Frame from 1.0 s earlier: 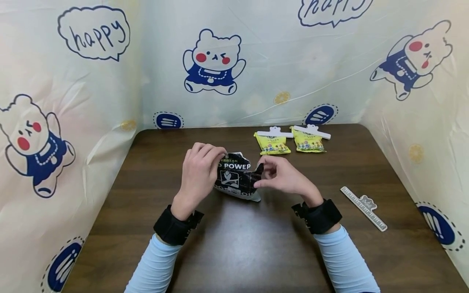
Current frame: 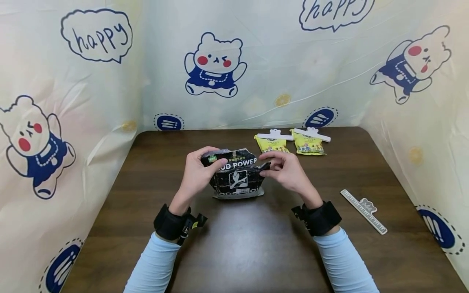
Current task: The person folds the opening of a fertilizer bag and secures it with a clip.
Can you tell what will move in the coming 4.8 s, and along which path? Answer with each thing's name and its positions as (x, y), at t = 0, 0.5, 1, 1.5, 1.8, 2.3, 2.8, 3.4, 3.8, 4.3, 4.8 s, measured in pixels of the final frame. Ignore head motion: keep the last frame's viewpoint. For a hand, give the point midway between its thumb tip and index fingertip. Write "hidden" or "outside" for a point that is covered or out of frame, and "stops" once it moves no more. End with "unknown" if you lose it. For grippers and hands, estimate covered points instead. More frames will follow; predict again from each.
left hand: (218, 156) (216, 151) (216, 150) (230, 164) (232, 172) (230, 173) (229, 173) (220, 174) (218, 172) (219, 171) (230, 169)

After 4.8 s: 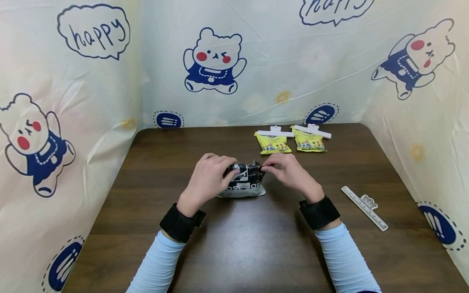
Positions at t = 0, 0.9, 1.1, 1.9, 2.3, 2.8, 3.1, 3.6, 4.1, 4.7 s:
left hand: (230, 167) (231, 168) (231, 169) (233, 169) (226, 169) (217, 169) (218, 168) (232, 171) (238, 171) (237, 171)
right hand: (256, 170) (249, 168) (245, 169) (240, 170) (241, 170) (243, 170) (243, 170) (242, 171) (249, 171) (252, 170)

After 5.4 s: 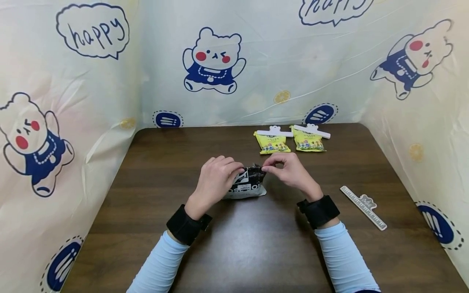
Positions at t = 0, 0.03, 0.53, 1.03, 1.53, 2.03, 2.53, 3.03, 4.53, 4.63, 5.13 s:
long clear sealing clip: (364, 208) (364, 208) (363, 208) (363, 209) (327, 193) (295, 169) (285, 161) (283, 163) (276, 165) stops
right hand: (257, 169) (257, 169) (313, 175) (358, 204) (320, 188) (289, 171) (280, 165) (277, 167) (270, 167) stops

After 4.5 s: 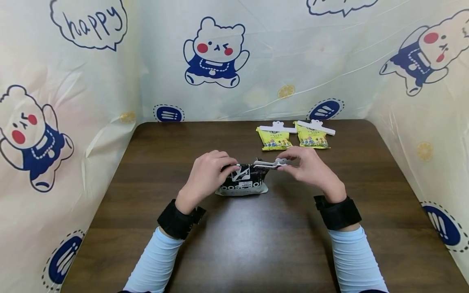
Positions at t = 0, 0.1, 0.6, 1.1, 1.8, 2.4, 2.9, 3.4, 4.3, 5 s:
black and white fertilizer bag: (243, 180) (243, 180) (244, 180) (246, 181) (245, 181) (248, 182) (249, 182) (249, 182) (250, 182) (253, 182)
long clear sealing clip: (278, 165) (279, 165) (276, 165) (269, 166) (270, 166) (266, 166) (266, 167) (267, 167) (264, 168) (259, 168)
left hand: (232, 166) (232, 167) (234, 168) (234, 169) (227, 168) (232, 169) (225, 169) (226, 169) (219, 171) (224, 171)
right hand: (272, 165) (272, 166) (270, 166) (262, 166) (265, 165) (261, 167) (261, 167) (260, 168) (256, 168) (252, 169)

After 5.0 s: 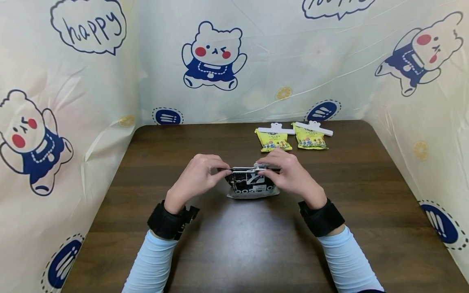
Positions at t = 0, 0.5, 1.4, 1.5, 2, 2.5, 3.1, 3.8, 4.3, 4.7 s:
black and white fertilizer bag: (252, 183) (253, 182) (253, 182) (253, 182) (254, 181) (253, 177) (247, 181) (246, 182) (245, 181) (243, 178)
long clear sealing clip: (258, 169) (258, 167) (256, 167) (256, 167) (256, 165) (255, 159) (247, 161) (248, 162) (248, 163) (245, 160)
left hand: (223, 173) (220, 171) (219, 171) (220, 170) (219, 167) (217, 160) (222, 200) (221, 206) (227, 211) (229, 209)
right hand: (251, 170) (253, 166) (252, 167) (252, 167) (272, 168) (269, 162) (257, 168) (252, 186) (246, 192) (246, 188)

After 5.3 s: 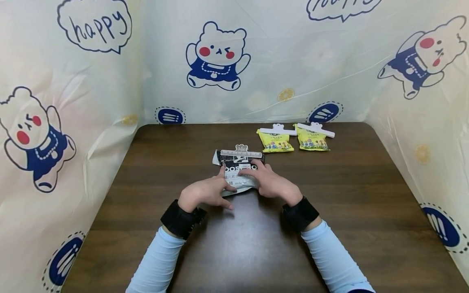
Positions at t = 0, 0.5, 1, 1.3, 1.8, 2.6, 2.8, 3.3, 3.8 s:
black and white fertilizer bag: (240, 173) (241, 172) (240, 172) (240, 168) (237, 164) (235, 158) (235, 155) (234, 150) hidden
long clear sealing clip: (241, 153) (241, 153) (241, 153) (242, 150) (238, 147) (236, 141) (236, 139) (236, 134) hidden
left hand: (228, 201) (220, 206) (217, 210) stops
right hand: (242, 181) (234, 191) (232, 190) (232, 187) (232, 182) (231, 173) unknown

